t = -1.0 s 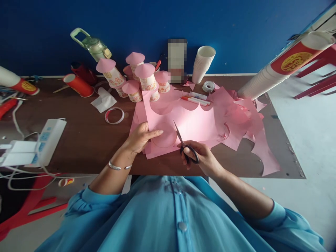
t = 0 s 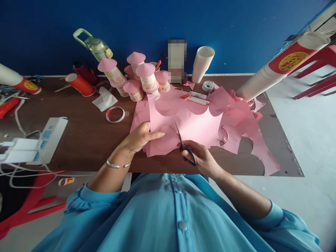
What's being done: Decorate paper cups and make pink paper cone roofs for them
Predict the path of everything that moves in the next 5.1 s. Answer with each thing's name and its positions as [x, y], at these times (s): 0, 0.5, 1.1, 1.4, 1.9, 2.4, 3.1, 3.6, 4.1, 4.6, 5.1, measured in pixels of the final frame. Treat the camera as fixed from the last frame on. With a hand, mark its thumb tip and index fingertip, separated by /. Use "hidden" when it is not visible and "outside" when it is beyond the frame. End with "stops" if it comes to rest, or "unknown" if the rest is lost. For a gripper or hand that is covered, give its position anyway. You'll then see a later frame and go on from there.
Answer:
left hand: [167, 136]/[164, 133] [167, 136]/[164, 134] [168, 137]/[160, 136] [168, 137]/[159, 136] [168, 136]/[163, 136] [167, 133]/[166, 131] [168, 133]/[172, 130] [169, 134]/[167, 136] [170, 133]/[173, 132] [171, 135]/[167, 136] unknown
right hand: [181, 149]/[179, 151] [182, 149]/[178, 151] [183, 151]/[182, 157] [183, 150]/[183, 157] [183, 151]/[183, 156] [183, 150]/[183, 154] [182, 152]/[182, 153] [183, 152]/[181, 152] [183, 151]/[184, 154] [184, 151]/[182, 155] [186, 152]/[186, 157]

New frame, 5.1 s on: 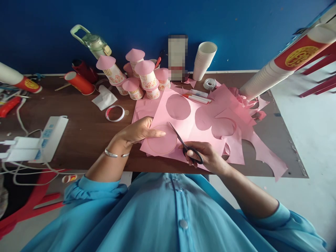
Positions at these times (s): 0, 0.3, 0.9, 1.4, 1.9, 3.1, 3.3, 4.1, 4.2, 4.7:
black-handled scissors: [185, 146] [186, 145] [186, 141] [186, 140] [187, 141] [186, 138] [186, 138] [188, 135] stops
right hand: [185, 152]/[186, 157] [186, 151]/[187, 157] [186, 146]/[186, 151] [186, 145]/[181, 146] [188, 146]/[185, 149] [184, 141]/[180, 141] [184, 141]/[180, 140] [183, 139]/[181, 136] stops

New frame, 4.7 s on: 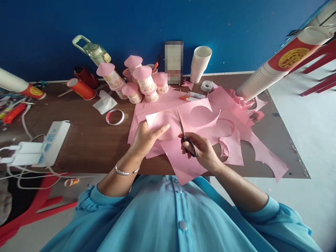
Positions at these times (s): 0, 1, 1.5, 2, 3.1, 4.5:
pink paper sheet with round cutouts: [184, 137] [182, 139] [183, 139] [183, 140] [183, 142] [183, 143]
left hand: [172, 124]/[170, 117] [170, 126]/[166, 117] [169, 125]/[167, 115] [170, 125]/[167, 116] [167, 126]/[167, 117] [167, 129]/[168, 118]
right hand: [182, 141]/[178, 138] [183, 142]/[179, 142] stops

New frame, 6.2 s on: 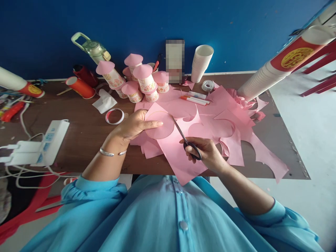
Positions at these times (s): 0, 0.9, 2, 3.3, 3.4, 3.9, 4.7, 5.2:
left hand: [164, 124]/[165, 122] [164, 129]/[166, 125] [164, 122]/[166, 121] [168, 130]/[170, 124] stops

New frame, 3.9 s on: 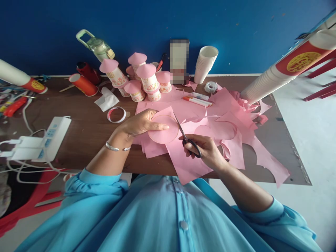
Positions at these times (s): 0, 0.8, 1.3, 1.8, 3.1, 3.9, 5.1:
black-handled scissors: [185, 139] [187, 141] [187, 142] [187, 143] [188, 144] stops
left hand: [169, 130]/[173, 124] [171, 130]/[171, 127] [170, 132]/[171, 128] [167, 132]/[171, 126] [165, 128]/[162, 125] [169, 128]/[156, 126] [167, 128]/[154, 129]
right hand: [183, 143]/[180, 143] [184, 145]/[181, 145] [185, 146]/[181, 145] [185, 147]/[181, 146] [186, 149]/[182, 148] [184, 148]/[180, 146] [185, 151]/[181, 150]

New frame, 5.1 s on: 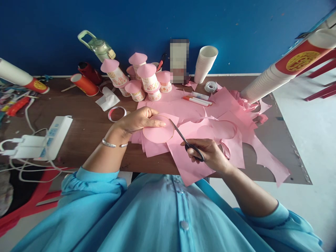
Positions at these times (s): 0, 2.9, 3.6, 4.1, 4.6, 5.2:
left hand: [168, 127]/[155, 128] [168, 129]/[170, 126] unknown

